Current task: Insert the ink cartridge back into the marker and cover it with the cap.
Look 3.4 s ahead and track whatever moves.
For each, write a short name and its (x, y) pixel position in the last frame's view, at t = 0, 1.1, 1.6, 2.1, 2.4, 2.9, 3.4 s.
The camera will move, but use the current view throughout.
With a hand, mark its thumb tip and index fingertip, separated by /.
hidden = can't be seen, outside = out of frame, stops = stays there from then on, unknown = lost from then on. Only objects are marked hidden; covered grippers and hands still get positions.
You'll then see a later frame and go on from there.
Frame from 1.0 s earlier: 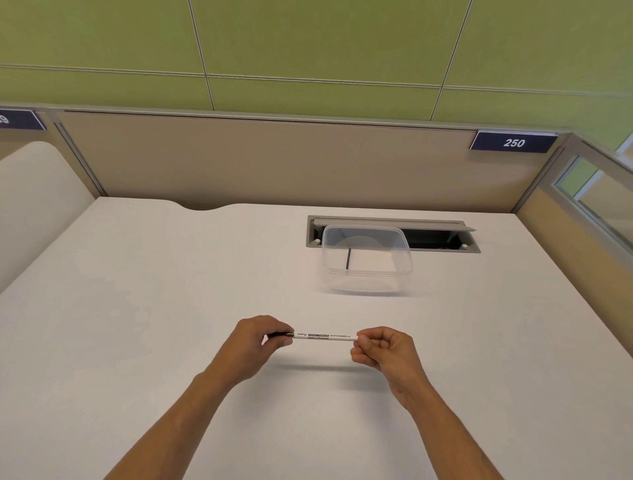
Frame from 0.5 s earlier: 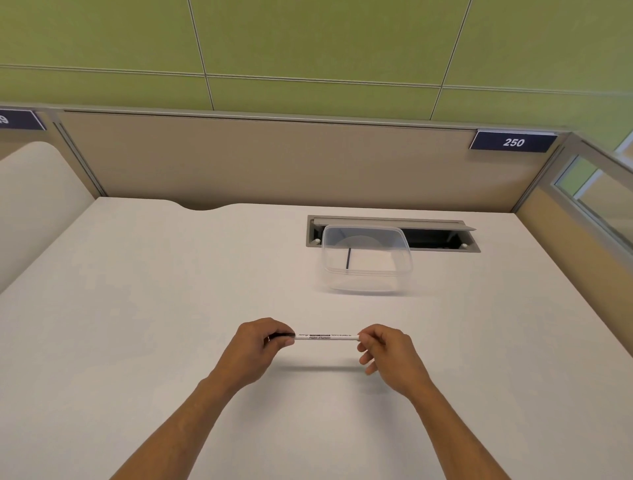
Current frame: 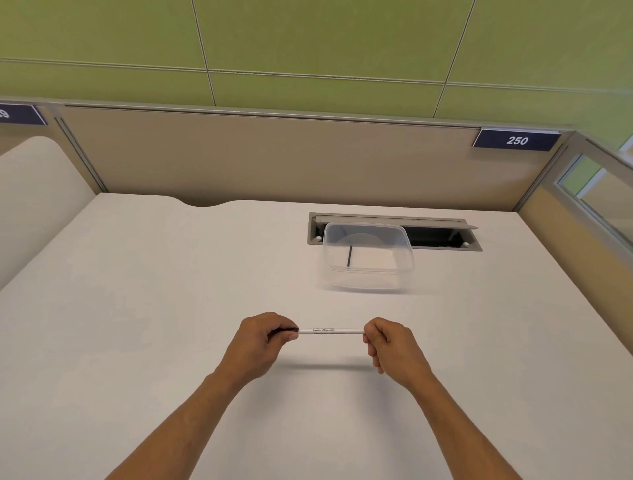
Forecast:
left hand: (290, 333)/(296, 333) (292, 341)/(298, 338) (299, 343)/(303, 340) (302, 333)/(307, 330) (303, 329)/(308, 324) (301, 333)/(303, 323) (300, 341)/(290, 326)
right hand: (374, 332)/(368, 347) (365, 342)/(358, 345) (374, 345)/(367, 343) (371, 335)/(366, 332) (370, 334)/(366, 330) (369, 339)/(366, 332) (368, 345)/(370, 331)

